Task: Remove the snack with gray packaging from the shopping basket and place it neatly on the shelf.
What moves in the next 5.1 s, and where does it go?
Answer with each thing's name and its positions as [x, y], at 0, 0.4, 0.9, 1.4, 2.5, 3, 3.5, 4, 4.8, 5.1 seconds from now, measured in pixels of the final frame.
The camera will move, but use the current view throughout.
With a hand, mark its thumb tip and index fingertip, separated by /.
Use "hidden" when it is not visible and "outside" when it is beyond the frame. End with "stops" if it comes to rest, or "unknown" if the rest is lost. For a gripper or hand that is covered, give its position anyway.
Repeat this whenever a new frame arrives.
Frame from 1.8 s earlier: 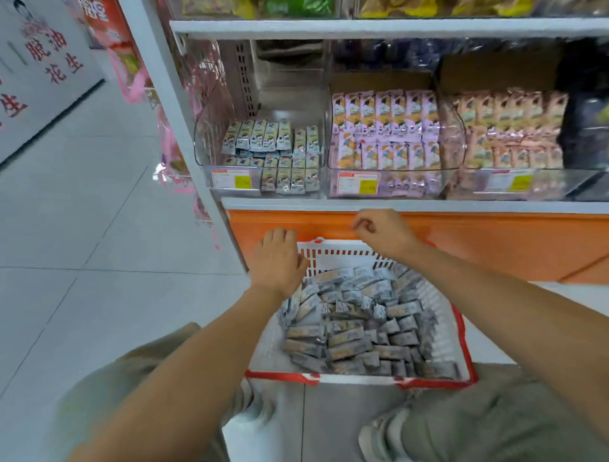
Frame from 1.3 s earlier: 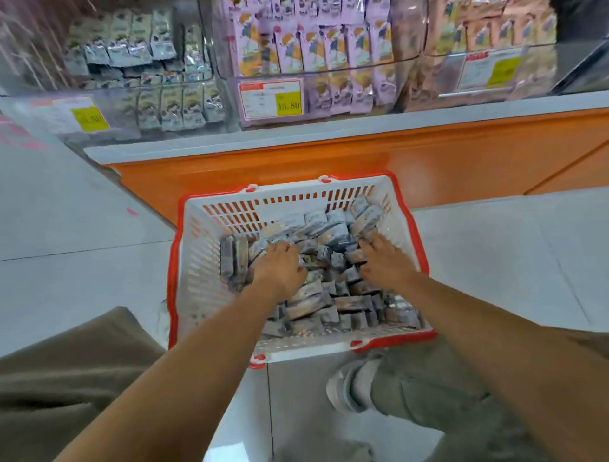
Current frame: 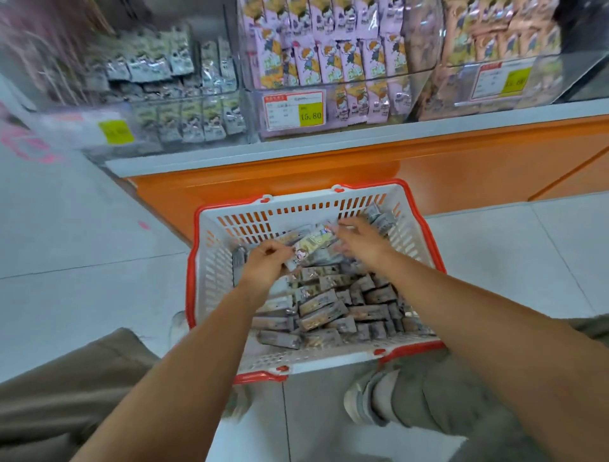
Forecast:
gray snack packet: [311, 245] [266, 195] [168, 66] [198, 47] [213, 59] [215, 55] [205, 48] stops
left hand: [290, 254]/[285, 260] [266, 226]/[260, 210] [159, 55]/[142, 65] [190, 18]/[176, 37] [205, 78]/[209, 39] [204, 74]/[208, 39] [202, 68]/[195, 36] [278, 159]/[290, 164] [379, 238]/[387, 204] [384, 234]/[392, 203]
right hand: [335, 228]/[338, 224] [268, 171]/[266, 165] [231, 15]/outside outside outside [251, 0]/outside [252, 8]/outside [370, 96]/[358, 104] [412, 236]/[420, 209] [409, 236]/[418, 210]

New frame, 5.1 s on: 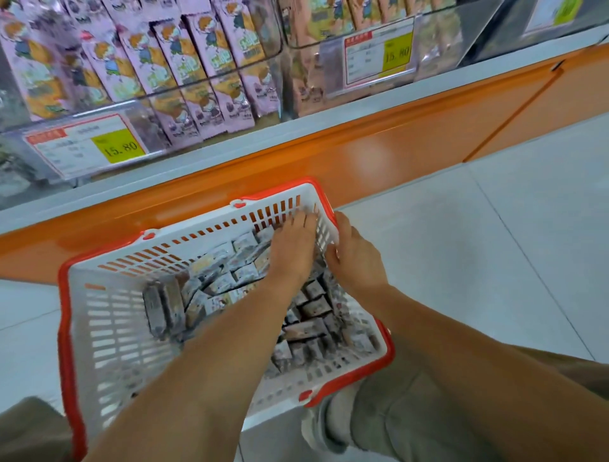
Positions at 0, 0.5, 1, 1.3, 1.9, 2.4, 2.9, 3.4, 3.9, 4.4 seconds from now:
gray snack packet: hidden [282, 240] [166, 255] [40, 265] outside outside outside outside outside outside
left hand: [308, 241]/[310, 205] [271, 250]/[271, 227] [138, 283]/[119, 248] [2, 289]/[12, 268] outside outside [16, 106]/outside outside [39, 229]/[46, 209] [268, 287]/[263, 262]
right hand: [331, 244]/[338, 211] [323, 250]/[336, 201] [185, 268]/[177, 231] [72, 269]/[22, 234] [8, 35]/outside [14, 47]/outside [15, 46]/outside [14, 49]/outside [186, 192]/[151, 159] [328, 264]/[322, 226]

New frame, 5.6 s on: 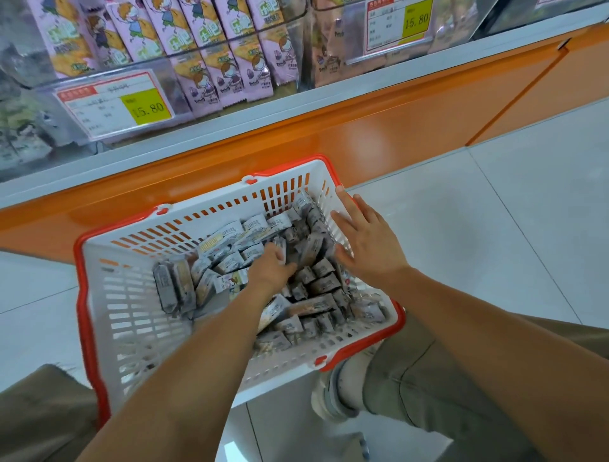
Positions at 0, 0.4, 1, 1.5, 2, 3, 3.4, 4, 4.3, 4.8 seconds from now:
gray snack packet: [280, 251] [238, 251] outside outside [24, 75] outside stops
left hand: [291, 264]/[280, 261] [236, 254]/[239, 254] outside outside outside/[22, 96] [172, 249]/[186, 239] [294, 295]/[294, 295] [345, 306]/[353, 306] [348, 313]/[344, 310] [210, 277]/[217, 267]
right hand: [337, 242]/[337, 214] [331, 249]/[323, 205] outside outside [3, 57]/outside [268, 207]/[241, 170] [340, 261]/[337, 221] [347, 251]/[338, 226] [348, 254]/[340, 227] [313, 228]/[302, 206]

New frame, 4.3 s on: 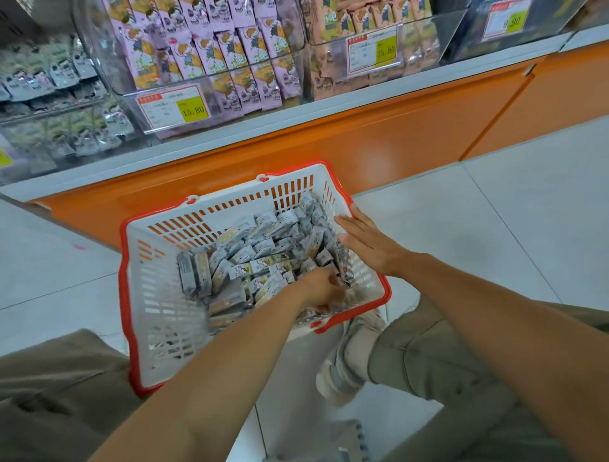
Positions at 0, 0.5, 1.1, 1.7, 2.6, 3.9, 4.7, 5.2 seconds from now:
gray snack packet: hidden [232, 222] outside [86, 96] [77, 92] stops
gray snack packet: hidden hidden hidden hidden hidden [89, 206] outside [57, 96]
left hand: [342, 291]/[339, 289] [228, 239]/[234, 233] [6, 71]/outside [75, 104]/[67, 117] [152, 288]/[118, 267] [103, 244]/[117, 238] outside [28, 48]/[6, 42]
right hand: [341, 236]/[336, 217] [309, 204]/[302, 191] [106, 69]/[89, 15] [110, 78]/[108, 32] [258, 275]/[252, 260] [68, 161]/[96, 165] [84, 57]/[63, 15] [85, 67]/[65, 14]

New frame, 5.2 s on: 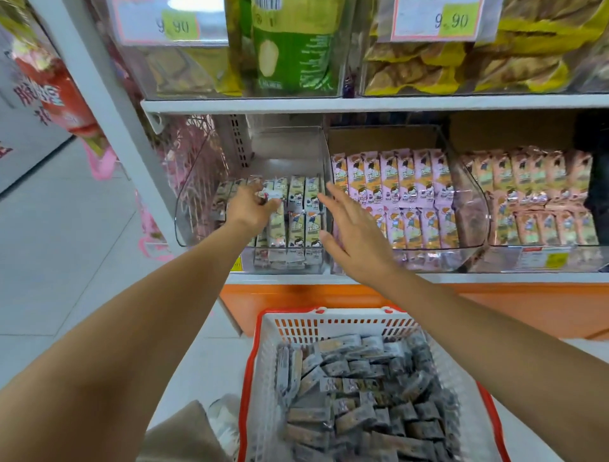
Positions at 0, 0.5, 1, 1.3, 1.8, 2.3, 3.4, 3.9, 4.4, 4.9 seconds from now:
gray snack packet: hidden hidden hidden hidden hidden hidden [236, 242] [235, 219] [257, 227] [262, 231]
left hand: [278, 197]/[261, 187] [281, 212]/[276, 206] [270, 305]/[277, 291] [282, 404]/[260, 371] [280, 417]/[257, 384] [284, 425]/[269, 389] [234, 258]/[234, 237] [234, 201]/[206, 185] [259, 218]/[256, 196] [271, 224]/[269, 210]
right hand: [320, 228]/[321, 193] [319, 234]/[318, 202] [348, 303]/[336, 283] [372, 419]/[368, 397] [396, 457]/outside [392, 450]/outside [326, 237]/[312, 230] [320, 213]/[311, 200] [311, 220]/[308, 195] [309, 222]/[308, 197]

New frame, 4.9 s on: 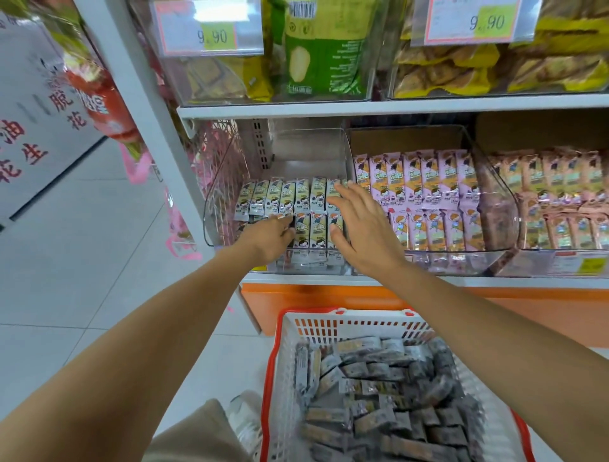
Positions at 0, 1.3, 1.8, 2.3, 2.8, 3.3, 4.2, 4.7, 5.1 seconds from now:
gray snack packet: hidden [356, 350] [350, 353] [327, 370] [295, 329] [243, 243] [268, 230] [269, 230] [266, 234]
left hand: [294, 225]/[292, 211] [294, 389]/[272, 354] [290, 393]/[269, 355] [308, 389]/[291, 346] [292, 348]/[307, 350] [238, 233]/[217, 215] [263, 216]/[259, 214] [260, 223]/[261, 232] [262, 245]/[268, 220]
right hand: [332, 223]/[331, 199] [377, 368]/[381, 343] [372, 364]/[376, 345] [340, 345]/[348, 352] [316, 303]/[310, 291] [312, 229]/[298, 212] [288, 229]/[285, 199] [289, 233]/[291, 205] [306, 226]/[293, 223]

